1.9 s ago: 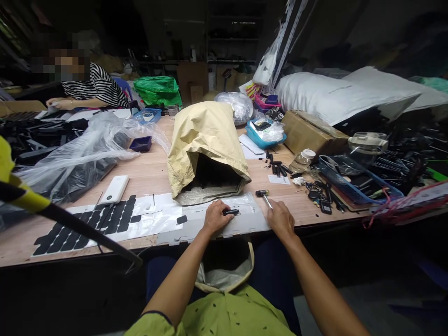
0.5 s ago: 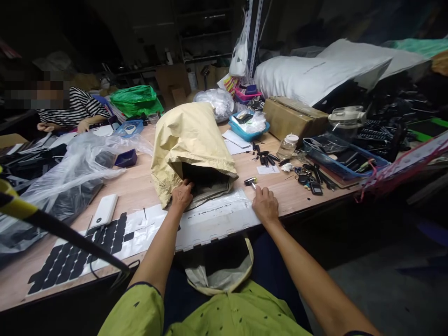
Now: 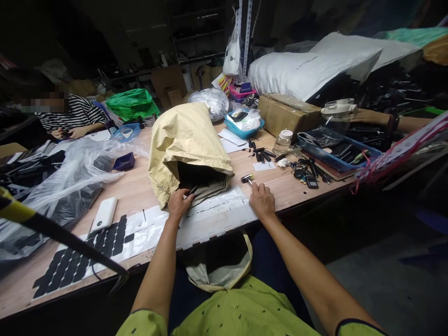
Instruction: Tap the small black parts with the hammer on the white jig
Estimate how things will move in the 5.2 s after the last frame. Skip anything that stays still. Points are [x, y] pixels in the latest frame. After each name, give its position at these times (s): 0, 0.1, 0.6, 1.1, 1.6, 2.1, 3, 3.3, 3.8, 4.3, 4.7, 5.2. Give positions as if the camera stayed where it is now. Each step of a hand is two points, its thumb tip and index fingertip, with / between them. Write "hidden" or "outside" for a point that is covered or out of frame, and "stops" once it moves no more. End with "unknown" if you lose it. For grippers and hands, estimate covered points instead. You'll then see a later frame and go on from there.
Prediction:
small hammer: [249, 182] [249, 181] [251, 185] [235, 205] [239, 202] [253, 185] [251, 185] [250, 185] [250, 186] [238, 204] [236, 206] [256, 191]
small black part: [191, 191] [200, 199] [221, 205] [223, 206] [226, 206] [227, 211] hidden hidden hidden hidden hidden hidden
left hand: [193, 195]/[193, 193] [203, 199]/[204, 197] [220, 209]/[221, 204] [223, 209]/[225, 205] [225, 209]/[226, 205] [227, 217]/[228, 212] [178, 194]/[184, 190] [198, 194]/[201, 191] [223, 208]/[223, 202] [225, 207]/[227, 203] [227, 208]/[228, 203] [229, 210]/[229, 205]
right hand: [254, 191]/[253, 185] [254, 192]/[252, 184] [255, 195]/[250, 188] [242, 213]/[233, 206] [247, 211]/[239, 204] [259, 194]/[256, 188] [256, 194]/[255, 188] [255, 195]/[253, 188] [255, 194]/[253, 187] [245, 213]/[237, 205] [242, 216]/[234, 208] [262, 200]/[257, 193]

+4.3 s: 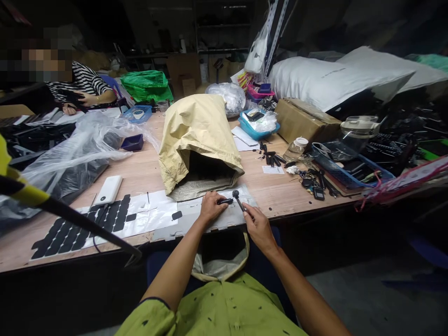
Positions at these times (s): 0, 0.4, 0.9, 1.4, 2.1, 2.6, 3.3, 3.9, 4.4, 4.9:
small hammer: [239, 203] [237, 204] [259, 193] [258, 189] [254, 189] [253, 188] [252, 188] [253, 187] [237, 202] [235, 203]
small black part: hidden hidden hidden hidden hidden [203, 203] [216, 221] [221, 199] stops
left hand: [226, 204]/[228, 200] [227, 204]/[229, 200] [229, 206]/[230, 202] [223, 244]/[225, 234] [200, 173]/[195, 170] [201, 197]/[201, 196] [220, 221]/[212, 220] [223, 203]/[223, 199] [224, 203]/[226, 200] [226, 202]/[228, 200]
right hand: [246, 212]/[239, 203] [242, 215]/[235, 206] [263, 202]/[259, 195] [263, 198]/[260, 192] [259, 199]/[258, 191] [258, 199]/[257, 191] [256, 197]/[256, 190] [257, 197]/[256, 189] [243, 211]/[235, 203] [240, 212]/[232, 204]

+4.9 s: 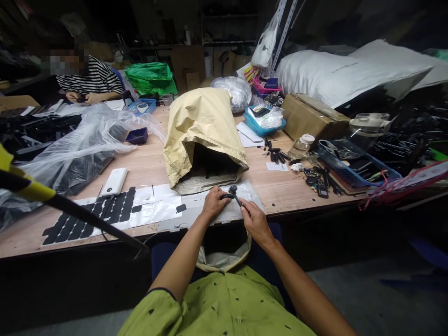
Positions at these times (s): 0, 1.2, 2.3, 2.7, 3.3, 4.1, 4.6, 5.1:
small hammer: [237, 199] [263, 182] [262, 181] [242, 199] [237, 198] [264, 183] stops
small black part: hidden hidden [227, 196] [227, 197] [227, 196] [229, 217] hidden hidden
left hand: [229, 198]/[231, 196] [222, 207]/[223, 200] [227, 198]/[227, 195] [227, 199]/[228, 196] [228, 199]/[230, 197] [229, 223]/[230, 217] [210, 187]/[212, 185] [183, 170]/[183, 171]
right hand: [242, 207]/[235, 200] [266, 191]/[266, 185] [266, 191]/[264, 184] [248, 206]/[242, 199] [242, 207]/[235, 200] [268, 192]/[266, 186] stops

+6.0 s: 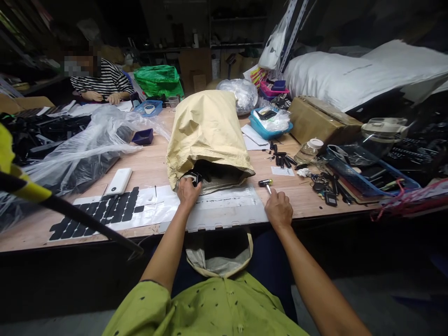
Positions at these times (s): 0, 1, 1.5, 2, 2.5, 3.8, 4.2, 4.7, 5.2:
small hammer: [267, 187] [257, 195] [244, 205] [249, 201] [269, 190] [266, 190] [251, 198] [245, 202] [258, 196]
small black part: [195, 179] [230, 200] [231, 201] [232, 200] [232, 217] hidden hidden hidden hidden
small black part: hidden [190, 186] [190, 186] [190, 186] [190, 186] [230, 200] stops
left hand: [198, 183]/[195, 181] [230, 203]/[231, 200] [231, 202]/[233, 200] [232, 203]/[233, 200] [232, 222]/[234, 217] [230, 203]/[230, 200] stops
right hand: [271, 198]/[270, 191] [262, 205]/[256, 196] [249, 214]/[242, 206] [255, 211]/[248, 203] [274, 200]/[271, 193] [271, 200]/[269, 192] [258, 209]/[252, 200] [249, 213]/[242, 204] [265, 207]/[258, 200]

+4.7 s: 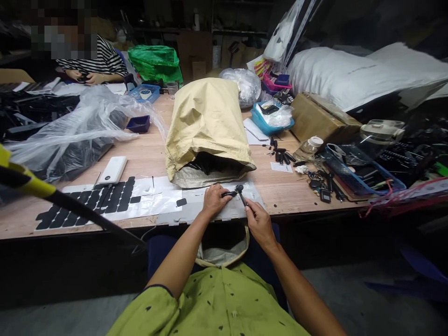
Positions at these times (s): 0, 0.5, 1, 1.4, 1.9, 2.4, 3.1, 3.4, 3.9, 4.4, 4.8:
small hammer: [242, 196] [255, 190] [262, 183] [261, 183] [260, 183] [260, 183] [242, 196] [241, 197] [245, 194] [266, 182] [266, 182]
small black part: [229, 194] [230, 195] [227, 205] hidden hidden hidden hidden hidden hidden hidden hidden
small black part: hidden hidden hidden hidden hidden [225, 192] [227, 192] [228, 193] [229, 193] [229, 195] [219, 229]
left hand: [229, 196]/[230, 193] [230, 197]/[230, 193] [228, 211]/[229, 206] [213, 215]/[221, 209] [197, 174]/[205, 171] [227, 196]/[228, 190] [228, 195]/[230, 191] [229, 195]/[230, 191] [229, 196]/[231, 192] [230, 199]/[231, 195] [215, 233]/[221, 228]
right hand: [246, 207]/[239, 198] [260, 201]/[255, 194] [266, 193]/[264, 187] [266, 193]/[264, 187] [264, 193]/[262, 187] [263, 193]/[262, 186] [247, 205]/[241, 197] [243, 205]/[238, 198] [249, 204]/[244, 197] [269, 192]/[267, 186] [268, 191]/[267, 185]

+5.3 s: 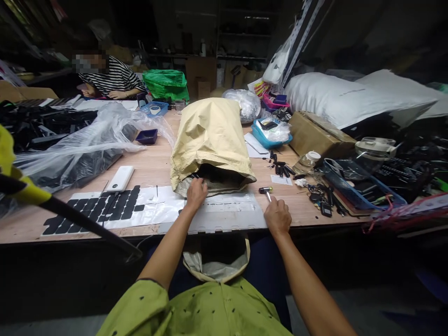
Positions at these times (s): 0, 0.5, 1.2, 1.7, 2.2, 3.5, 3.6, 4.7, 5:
small hammer: [267, 194] [267, 194] [266, 194] [245, 205] [239, 209] [267, 195] [267, 196] [248, 204] [242, 207]
left hand: [206, 185]/[207, 182] [198, 180]/[194, 179] [230, 205]/[230, 202] [230, 206]/[231, 202] [231, 205]/[233, 203] [201, 175]/[198, 177] [200, 177]/[197, 178] [229, 206]/[231, 202] [230, 206]/[232, 202]
right hand: [271, 203]/[270, 198] [270, 203]/[269, 198] [270, 204]/[269, 197] [249, 217]/[243, 208] [244, 218]/[238, 210] [270, 206]/[269, 200] [270, 206]/[269, 199] [253, 213]/[247, 205] [247, 216]/[240, 208]

